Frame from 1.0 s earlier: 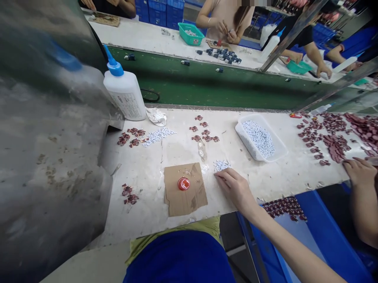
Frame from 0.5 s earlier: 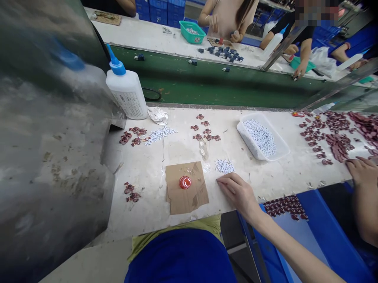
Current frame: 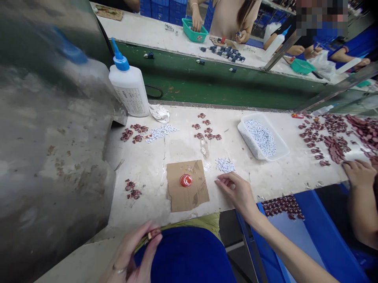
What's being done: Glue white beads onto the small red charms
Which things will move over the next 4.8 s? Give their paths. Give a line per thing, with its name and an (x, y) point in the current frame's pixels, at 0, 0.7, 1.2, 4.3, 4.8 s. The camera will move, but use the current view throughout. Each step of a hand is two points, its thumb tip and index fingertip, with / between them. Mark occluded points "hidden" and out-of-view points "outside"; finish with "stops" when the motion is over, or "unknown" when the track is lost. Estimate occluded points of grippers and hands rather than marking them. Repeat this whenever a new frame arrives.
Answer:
small red charm: (154, 233) (169, 206) (177, 205) (215, 123) (215, 123)
tiny white bead: (216, 180) (191, 179) (189, 183) hidden hidden
tiny white bead: hidden hidden hidden (205, 173) (190, 179)
left hand: (157, 238)/(153, 224) (168, 211)/(168, 204) (175, 209)/(176, 202) unknown
right hand: (217, 179)/(218, 180) (195, 181)/(190, 182) (196, 188)/(189, 189) (209, 176)/(206, 177) (194, 180)/(189, 183)

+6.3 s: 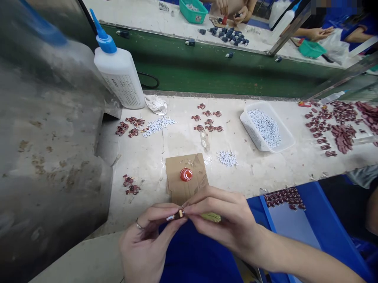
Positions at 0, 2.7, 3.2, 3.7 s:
small red charm: (177, 215) (211, 117) stops
small red charm: hidden (142, 228) (172, 196) (173, 196)
tiny white bead: hidden hidden (208, 166) (189, 174)
left hand: (184, 216)/(178, 214) (148, 232)/(145, 226) (170, 201)/(168, 192) (169, 200)/(172, 191)
right hand: (192, 218)/(183, 217) (218, 166)/(216, 168) (212, 167)/(208, 169) (195, 175)/(189, 177)

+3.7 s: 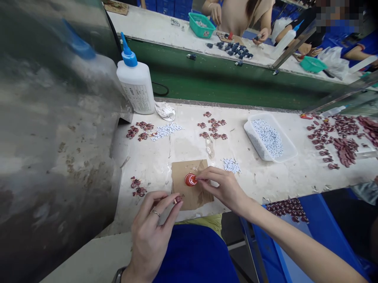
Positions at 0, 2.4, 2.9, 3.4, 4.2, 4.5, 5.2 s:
small red charm: (178, 200) (210, 126) stops
small red charm: hidden hidden hidden (146, 234) (170, 209) (172, 205) (184, 209)
tiny white bead: hidden hidden hidden (219, 176) (196, 179) (196, 179) (193, 206)
right hand: (201, 180)/(195, 182) (226, 168)/(223, 169) (223, 176)/(221, 178) (226, 179)/(218, 178) (200, 181)/(198, 181) (201, 180)/(196, 181) (199, 210)/(194, 209)

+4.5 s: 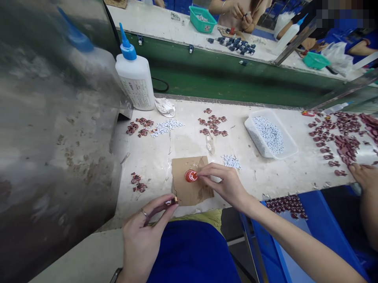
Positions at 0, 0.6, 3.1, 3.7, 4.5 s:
small red charm: (172, 201) (184, 205) (225, 127) stops
small red charm: hidden hidden (152, 226) (162, 204) (167, 200)
tiny white bead: (196, 175) (193, 201) hidden hidden hidden
tiny white bead: hidden hidden hidden (210, 164) (204, 173)
left hand: (174, 205)/(171, 198) (184, 208)/(186, 201) (155, 230)/(149, 224) (162, 209)/(159, 201) (166, 207)/(166, 198)
right hand: (201, 176)/(196, 177) (199, 205)/(194, 204) (219, 165)/(218, 167) (212, 165)/(210, 164) (208, 172)/(206, 173)

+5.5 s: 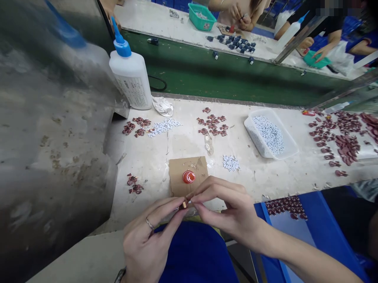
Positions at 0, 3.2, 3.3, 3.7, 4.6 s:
small red charm: (183, 206) (223, 133) stops
small red charm: hidden hidden (159, 231) (168, 209) (183, 206)
tiny white bead: hidden (197, 175) (195, 176) (194, 177) (188, 203)
right hand: (196, 206)/(193, 208) (203, 176)/(198, 177) (201, 178)/(196, 179) (200, 178)/(194, 181) (197, 211)/(184, 207)

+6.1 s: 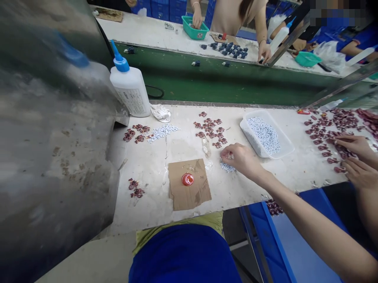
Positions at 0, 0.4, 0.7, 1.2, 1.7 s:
small red charm: hidden hidden hidden (163, 214) (170, 206)
tiny white bead: hidden (206, 155) (213, 158) (194, 177) (192, 178)
right hand: (224, 156)/(222, 159) (211, 158)/(206, 158) (218, 158)/(214, 160) (198, 179)/(194, 181) (198, 180)/(194, 182)

